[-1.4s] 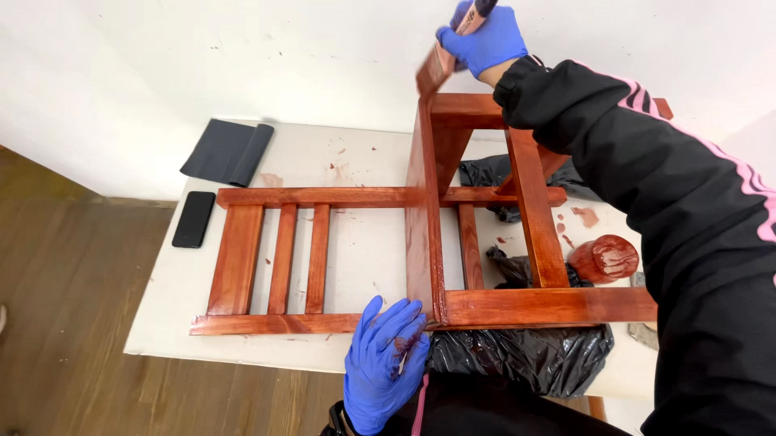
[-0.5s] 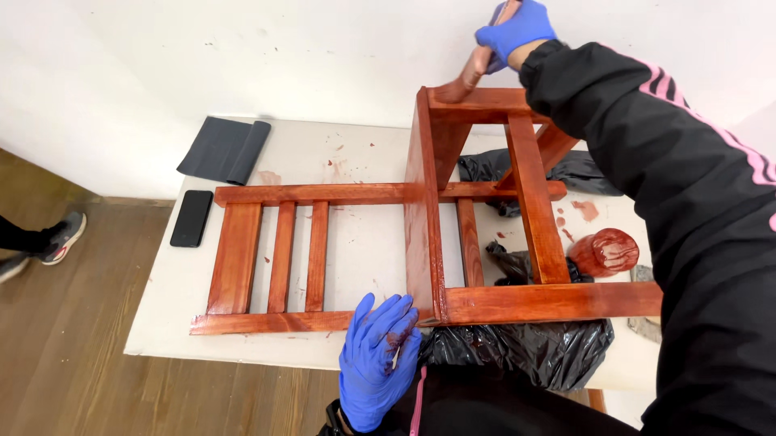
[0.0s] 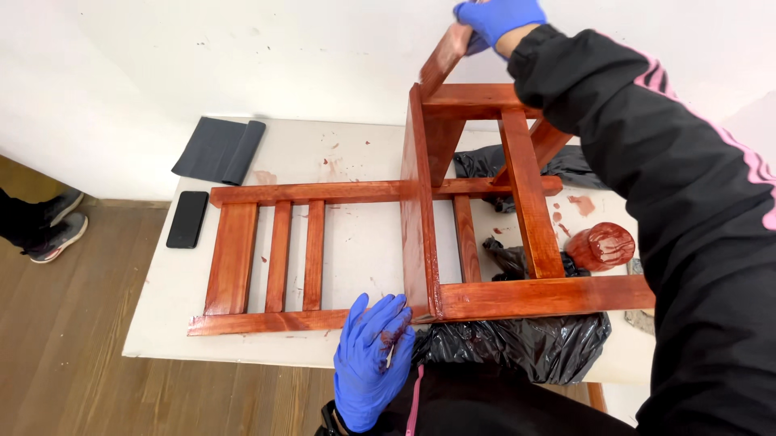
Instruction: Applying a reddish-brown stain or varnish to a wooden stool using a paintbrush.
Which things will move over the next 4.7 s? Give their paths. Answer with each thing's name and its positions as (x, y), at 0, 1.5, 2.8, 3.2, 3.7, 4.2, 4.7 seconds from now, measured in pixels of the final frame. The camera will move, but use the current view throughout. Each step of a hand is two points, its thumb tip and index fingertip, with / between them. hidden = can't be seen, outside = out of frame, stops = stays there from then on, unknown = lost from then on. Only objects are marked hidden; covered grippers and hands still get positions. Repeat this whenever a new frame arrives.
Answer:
paintbrush with pale, black-tipped handle: (458, 39) outside (593, 347) (592, 341) (556, 342) (538, 363) (678, 351)
left hand: (410, 327)/(410, 312) (575, 355)/(585, 341) (453, 318)/(460, 301) (439, 314)/(444, 298) (435, 315)/(441, 298) (440, 321)/(448, 302) (432, 325)/(443, 306)
right hand: (458, 7)/(477, 21) outside (577, 341)/(578, 349) (575, 337)/(585, 343) (571, 332)/(566, 336) (538, 366)/(538, 364) (667, 348)/(679, 353)

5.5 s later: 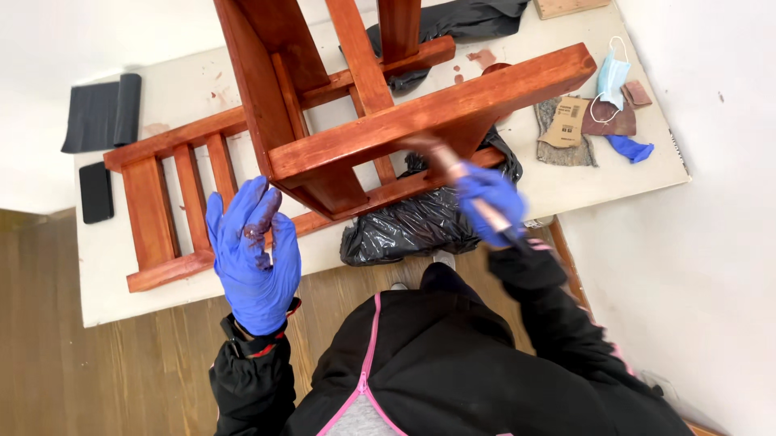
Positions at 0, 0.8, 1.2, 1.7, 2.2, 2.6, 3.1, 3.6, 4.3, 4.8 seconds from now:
paintbrush with pale, black-tipped handle: (461, 179) (491, 195) (721, 126) (654, 101) (635, 12) outside outside outside outside outside
left hand: (278, 207)/(281, 188) (362, 176)/(374, 153) (370, 166)/(381, 139) (350, 173)/(348, 150) (351, 169)/(342, 149) (332, 182)/(322, 162) (265, 209)/(256, 190) (250, 204)/(238, 185) (262, 198)/(249, 180) (254, 205)/(244, 186)
right hand: (456, 187)/(463, 181) (486, 216)/(494, 206) (721, 104)/(732, 129) (662, 108)/(634, 109) (646, 21)/(635, 29) (475, 18)/(460, 17) outside outside unknown

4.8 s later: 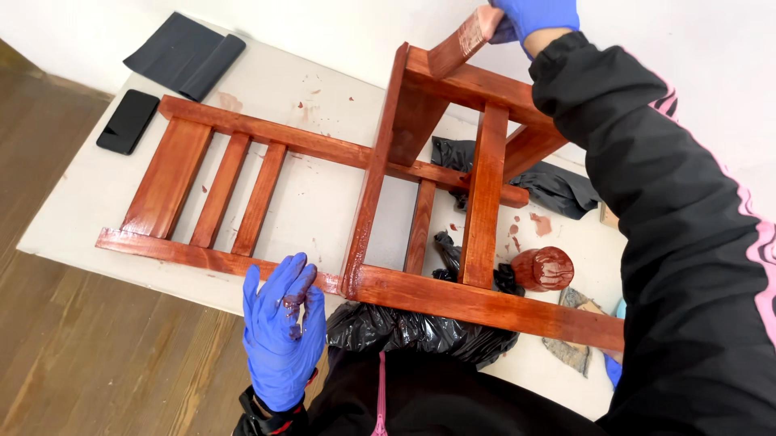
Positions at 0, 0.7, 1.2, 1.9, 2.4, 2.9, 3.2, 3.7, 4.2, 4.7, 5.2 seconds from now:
paintbrush with pale, black-tipped handle: (485, 24) (698, 100) (614, 75) (736, 123) (625, 194) (611, 200) (619, 197) (627, 102) (693, 103) (610, 67) (500, 36)
left hand: (307, 288)/(313, 273) (315, 293)/(323, 277) (304, 290)/(316, 277) (288, 304)/(298, 291) (336, 327)/(344, 316) (379, 353)/(388, 344) (379, 358)/(389, 349) (378, 353)/(388, 342) (357, 352)/(360, 341) (331, 330)/(336, 319) (298, 302)/(304, 289)
right hand: outside/(512, 12) (695, 83)/(715, 97) (613, 68)/(608, 98) (723, 106)/(725, 121) (634, 217)/(612, 192) (625, 209)/(597, 188) (623, 205)/(605, 189) (620, 91)/(619, 100) (684, 88)/(697, 95) (604, 65)/(606, 86) (508, 20)/(504, 57)

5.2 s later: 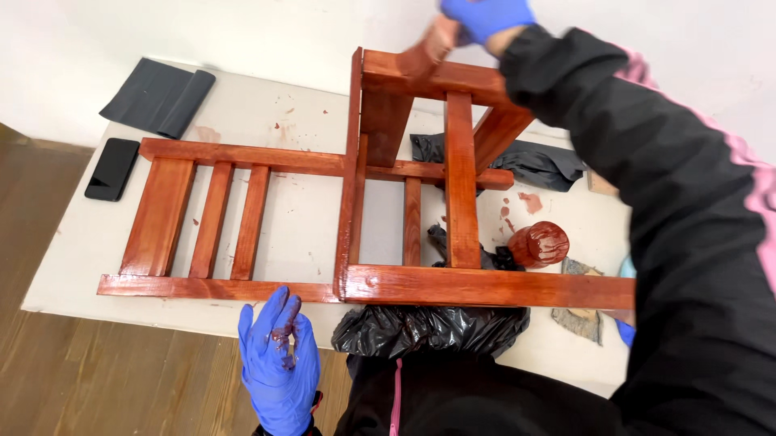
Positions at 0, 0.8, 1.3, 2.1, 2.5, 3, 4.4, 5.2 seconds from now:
paintbrush with pale, black-tipped handle: (446, 27) (368, 13) (371, 197) (537, 277) (576, 288) (734, 335) (644, 258) (493, 70)
left hand: (293, 316)/(297, 301) (300, 298)/(297, 285) (309, 286)/(311, 274) (386, 322)/(394, 305) (409, 331)/(420, 311) (461, 338)/(475, 322) (421, 351)/(425, 343) (332, 327)/(328, 315)
right hand: (451, 10)/(453, 45) (384, 23)/(405, 21) (351, 202)/(354, 197) (529, 260)/(533, 268) (577, 268)/(593, 278) (727, 309)/(741, 326) (626, 242)/(616, 250) (474, 84)/(473, 77)

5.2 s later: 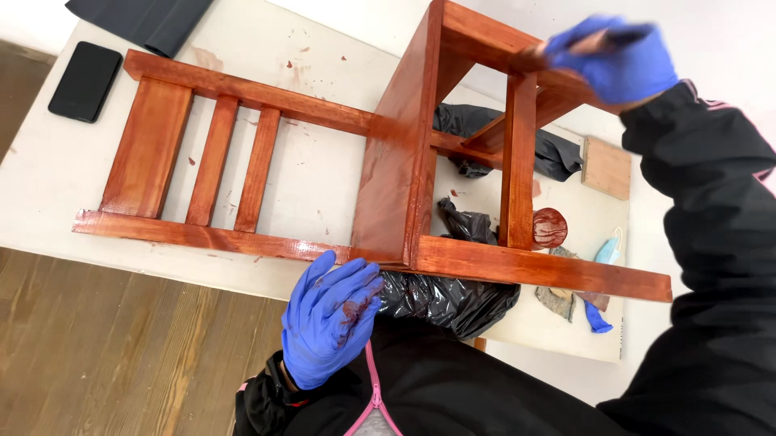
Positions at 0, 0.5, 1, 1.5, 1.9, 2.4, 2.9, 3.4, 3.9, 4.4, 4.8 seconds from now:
paintbrush with pale, black-tipped handle: (570, 48) (521, 176) (543, 38) (527, 252) (547, 161) (538, 133) (562, 84) (640, 254) (684, 316) (703, 331) (702, 324)
left hand: (379, 294)/(381, 282) (377, 296)/(377, 285) (372, 292)/(371, 281) (408, 301)/(410, 292) (394, 311)/(399, 297) (398, 303)/(402, 290) (384, 303)/(388, 290) (415, 316)/(424, 305) (459, 330)/(473, 320) (503, 318)/(525, 309) (517, 308)/(533, 300)
right hand: (546, 60)/(546, 52) (519, 187)/(520, 184) (521, 62)/(524, 64) (546, 264)/(514, 247) (529, 172)/(531, 166) (508, 142)/(534, 150) (548, 92)/(547, 91) (618, 244)/(609, 238) (696, 302)/(697, 304) (711, 320)/(714, 328) (715, 317)/(713, 325)

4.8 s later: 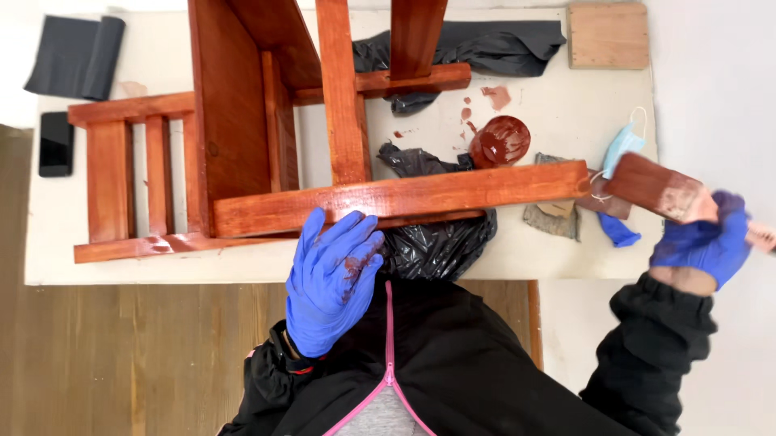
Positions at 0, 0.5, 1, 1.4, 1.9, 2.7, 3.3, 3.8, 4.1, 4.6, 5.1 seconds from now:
paintbrush with pale, black-tipped handle: (709, 212) (527, 135) (400, 67) (401, 143) (414, 53) (473, 35) (455, 24) (483, 18) (533, 13) outside outside
left hand: (375, 251)/(379, 239) (406, 224)/(410, 199) (440, 230)/(437, 206) (445, 229)/(441, 206) (436, 233)/(433, 209) (425, 228)/(420, 207) (424, 226)/(417, 208) (435, 223)/(432, 200) (430, 228)/(425, 207) (420, 238)/(414, 221) (377, 207)/(370, 187)
right hand: (728, 198)/(724, 210) (525, 130)/(519, 129) (404, 82)/(401, 76) (399, 149)/(398, 142) (413, 50)/(404, 58) (467, 34)/(471, 28) (436, 34)/(441, 37) (478, 35)/(478, 25) (529, 2)/(532, 2) outside outside

